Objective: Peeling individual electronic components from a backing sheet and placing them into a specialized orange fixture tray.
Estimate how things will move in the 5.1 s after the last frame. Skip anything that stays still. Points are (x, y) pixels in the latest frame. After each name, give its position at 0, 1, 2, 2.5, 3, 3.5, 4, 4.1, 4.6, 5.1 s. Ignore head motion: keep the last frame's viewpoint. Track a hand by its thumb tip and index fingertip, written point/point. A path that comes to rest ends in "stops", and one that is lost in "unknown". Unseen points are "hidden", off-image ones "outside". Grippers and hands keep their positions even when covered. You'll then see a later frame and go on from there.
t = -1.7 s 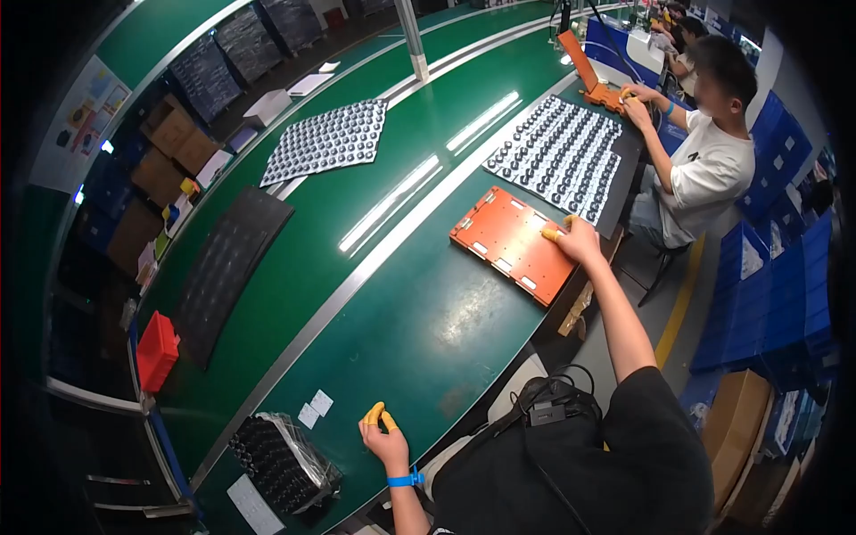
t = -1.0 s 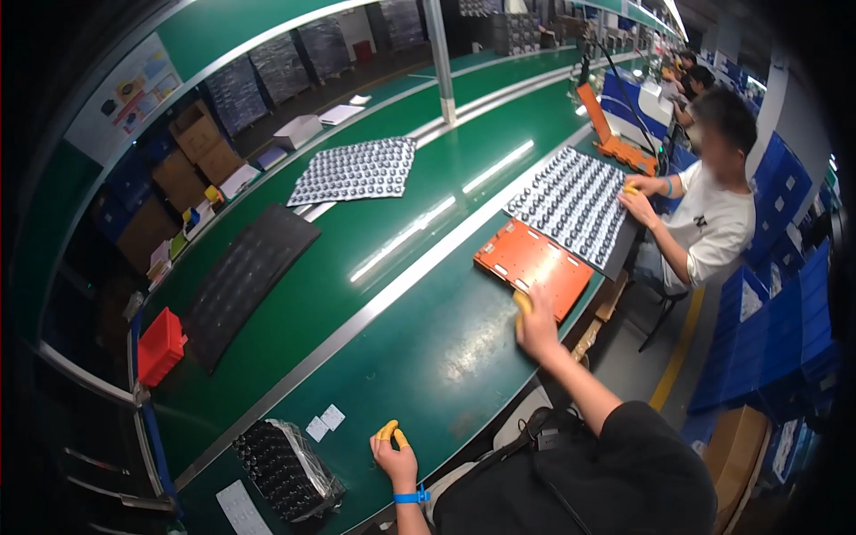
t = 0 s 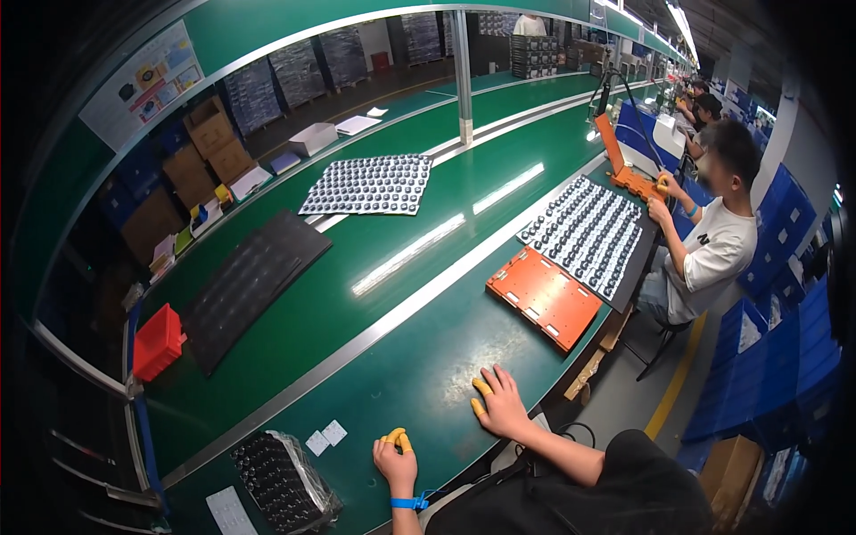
open hinged orange fixture tray: (622, 167) (622, 167) (622, 167) (622, 167) (622, 167) (622, 167) (622, 167) (504, 319) (482, 330) (423, 386)
left hand: (403, 436)/(402, 432) (403, 436)/(403, 431) (402, 436)/(402, 432) (403, 436)/(405, 431) (404, 433)/(405, 428) (405, 435)/(404, 431) (404, 431)/(400, 425) (414, 410)/(402, 399) (433, 333)/(431, 331) (368, 383)/(364, 378)
right hand: (476, 402)/(478, 381) (477, 387)/(485, 385) (480, 387)/(486, 385) (480, 385)/(487, 385) (479, 384)/(485, 382) (459, 439)/(471, 438) (586, 366)/(586, 384) (599, 370)/(598, 386) (578, 387)/(560, 396) (506, 460)/(515, 473)

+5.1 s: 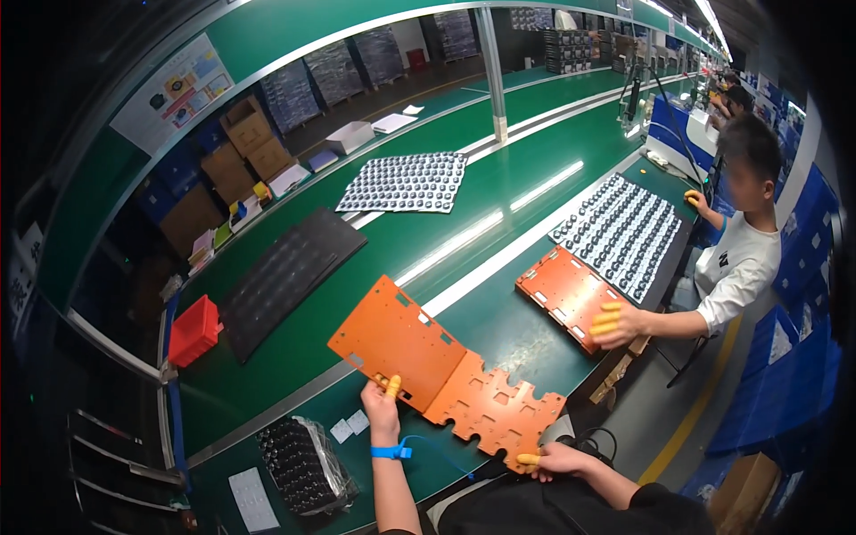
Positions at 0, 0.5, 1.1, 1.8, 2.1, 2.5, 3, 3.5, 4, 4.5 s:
open hinged orange fixture tray: (445, 380) (426, 371) (414, 354) (423, 345) (440, 340) stops
white circuit board panel: (251, 500) (251, 500) (251, 500) (257, 498) (247, 502) (214, 513) (434, 425) (453, 450) (437, 459) (428, 459)
left hand: (395, 375)/(391, 370) (451, 438)/(414, 425) (452, 459)/(431, 444) (282, 523)/(291, 523) (266, 525)/(273, 525) outside/(275, 528) (460, 473)/(456, 455) (426, 457)/(446, 453) (394, 467)/(422, 444) (413, 472)/(429, 456)
right hand: (523, 459)/(531, 473) (532, 427)/(529, 386) (511, 420)/(506, 393) (532, 394)/(526, 369) (552, 379)/(542, 354) (554, 362)/(551, 338) (476, 406)/(470, 401) (473, 424)/(479, 439) (473, 431)/(456, 441) (467, 457)/(453, 447)

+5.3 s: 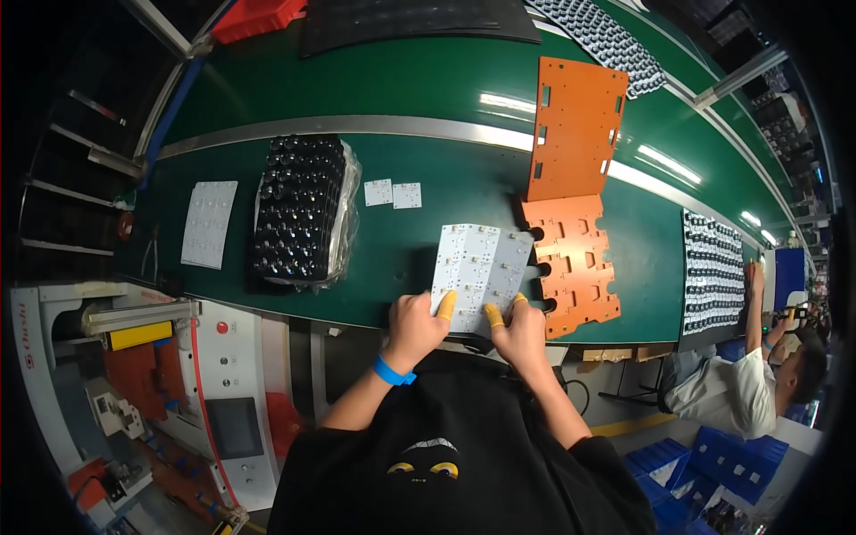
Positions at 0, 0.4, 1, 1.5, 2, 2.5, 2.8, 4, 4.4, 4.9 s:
white circuit board panel: (480, 278) (479, 287) (470, 287) (452, 292) (442, 272) (457, 267) (456, 269) (460, 263) stops
white circuit board strip: hidden hidden hidden hidden hidden (410, 258) (410, 264) (467, 303) (457, 364) (412, 302)
left hand: (448, 298)/(443, 295) (450, 297)/(446, 298) (446, 304)/(458, 305) (418, 313)/(433, 296) (418, 296)/(429, 293) (415, 275)/(403, 279) (414, 280)/(400, 285) (445, 326)/(450, 329) (418, 356)/(429, 346) (392, 325)/(399, 320)
right hand: (489, 308)/(508, 316) (490, 322)/(487, 312) (488, 323)/(486, 314) (474, 334)/(466, 326) (467, 303)/(463, 306) (472, 291)/(485, 298) (470, 291)/(485, 299) (494, 288)/(508, 302) (485, 361)/(483, 362) (432, 293)/(442, 298)

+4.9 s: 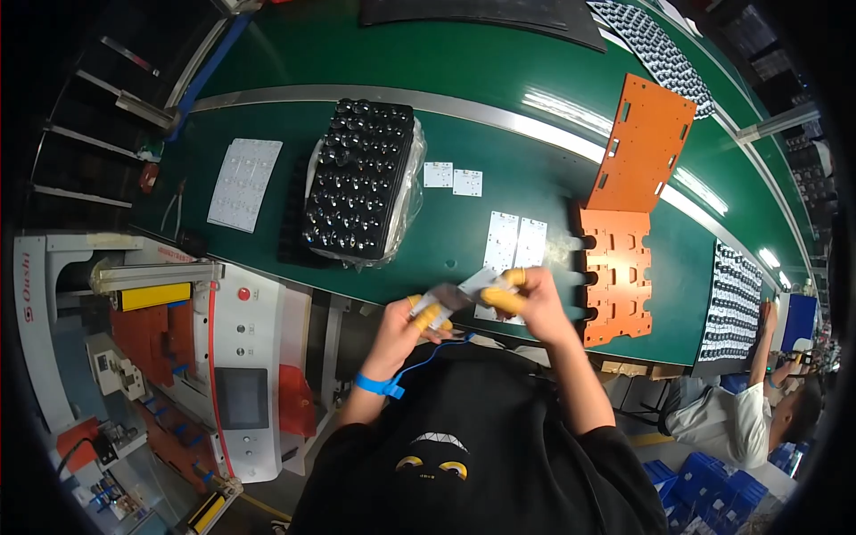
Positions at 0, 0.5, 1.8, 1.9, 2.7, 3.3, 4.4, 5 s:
white circuit board strip: (461, 294) (451, 257) (443, 262) (442, 262) (422, 240) (426, 232) stops
white circuit board strip: (500, 249) (500, 249) (500, 249) (500, 249) (500, 249) (493, 268) (521, 346) (489, 286)
left hand: (435, 315)/(441, 311) (450, 300)/(446, 278) (447, 317)/(439, 296) (449, 317)/(442, 294) (446, 309)/(429, 274) (479, 318)/(461, 299) (464, 348)/(470, 334) (447, 290)/(443, 279)
right hand: (489, 290)/(496, 295) (477, 226)/(479, 216) (467, 253)/(462, 226) (468, 249)/(465, 222) (433, 231)/(433, 207) (508, 243)/(514, 210) (573, 338)/(568, 336) (522, 302)/(535, 309)

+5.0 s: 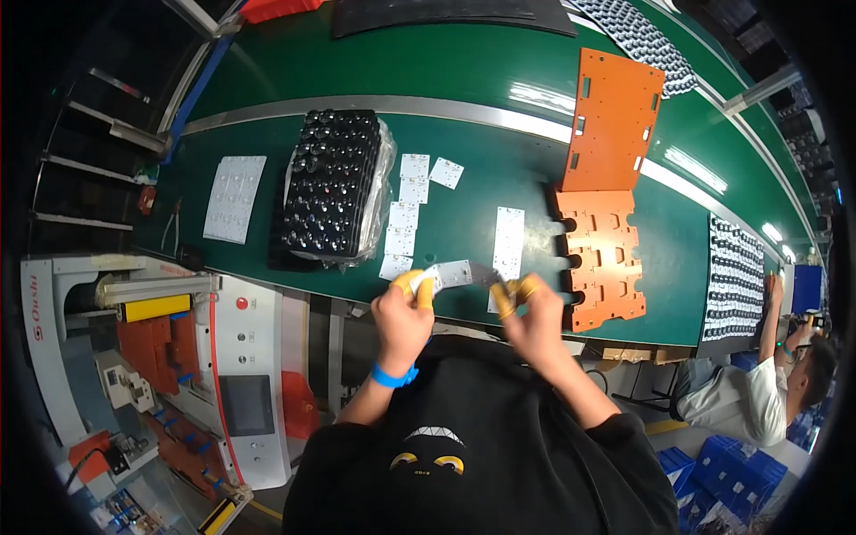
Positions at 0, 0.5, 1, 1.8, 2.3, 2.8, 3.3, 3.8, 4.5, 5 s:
white circuit board strip: (457, 274) (467, 271) (437, 261) (438, 252) (441, 249) (442, 264) (439, 273) (440, 254) (436, 239) (433, 242)
left hand: (427, 284)/(423, 274) (442, 298)/(438, 293) (436, 297)/(432, 276) (441, 310)/(443, 291) (441, 311)/(438, 310) (443, 317)/(442, 294) (446, 319)/(448, 299) (455, 317)/(451, 290) (460, 290)/(455, 261) (456, 316)/(445, 286)
right hand: (500, 289)/(514, 296) (511, 256)/(515, 251) (465, 225)/(470, 212) (462, 179)/(457, 165) (462, 282)/(457, 269) (465, 288)/(464, 269) (466, 261)/(469, 242) (468, 239)/(463, 216) (466, 177)/(465, 159) (461, 258)/(454, 242)

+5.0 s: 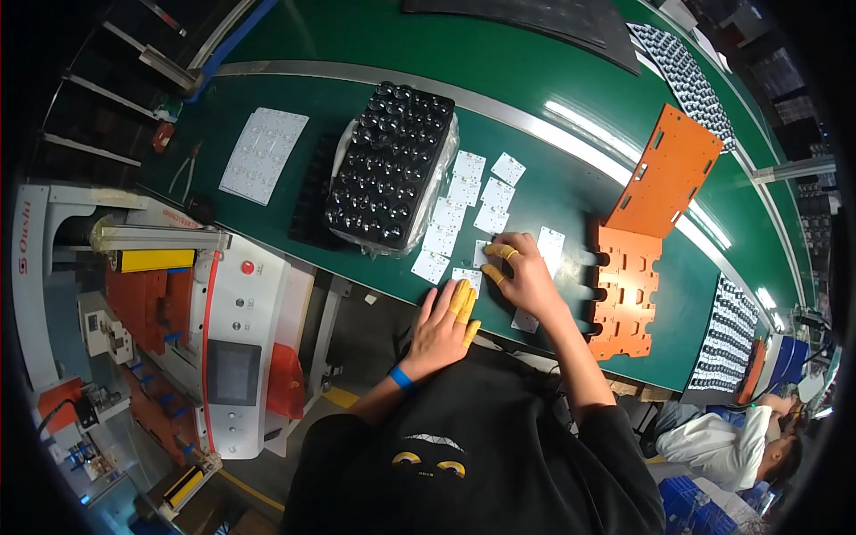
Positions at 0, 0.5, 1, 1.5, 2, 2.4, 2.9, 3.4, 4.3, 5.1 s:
white circuit board panel: (544, 266) (544, 266) (544, 266) (544, 266) (544, 266) (544, 266) (544, 266) (544, 266) (557, 286) (609, 341)
white circuit board strip: (483, 250) (481, 245) (481, 242) (480, 238) (480, 235) (473, 235) (480, 229) (477, 218) (475, 229) (475, 229)
left hand: (475, 323)/(470, 292) (464, 333)/(472, 320) (459, 300)/(466, 285) (472, 286)/(454, 246) (485, 266)/(460, 224) (484, 267)/(462, 226) (479, 273)/(458, 237) (479, 271)/(474, 240) (516, 343)/(520, 325) (506, 333)/(514, 320)
right hand: (493, 268)/(490, 250) (488, 264)/(486, 246) (497, 251)/(501, 232) (489, 244)/(493, 220) (492, 219)/(494, 195) (479, 213)/(475, 190) (477, 181)/(472, 164) (499, 196)/(495, 185) (550, 242)/(556, 223) (593, 317)/(592, 309)

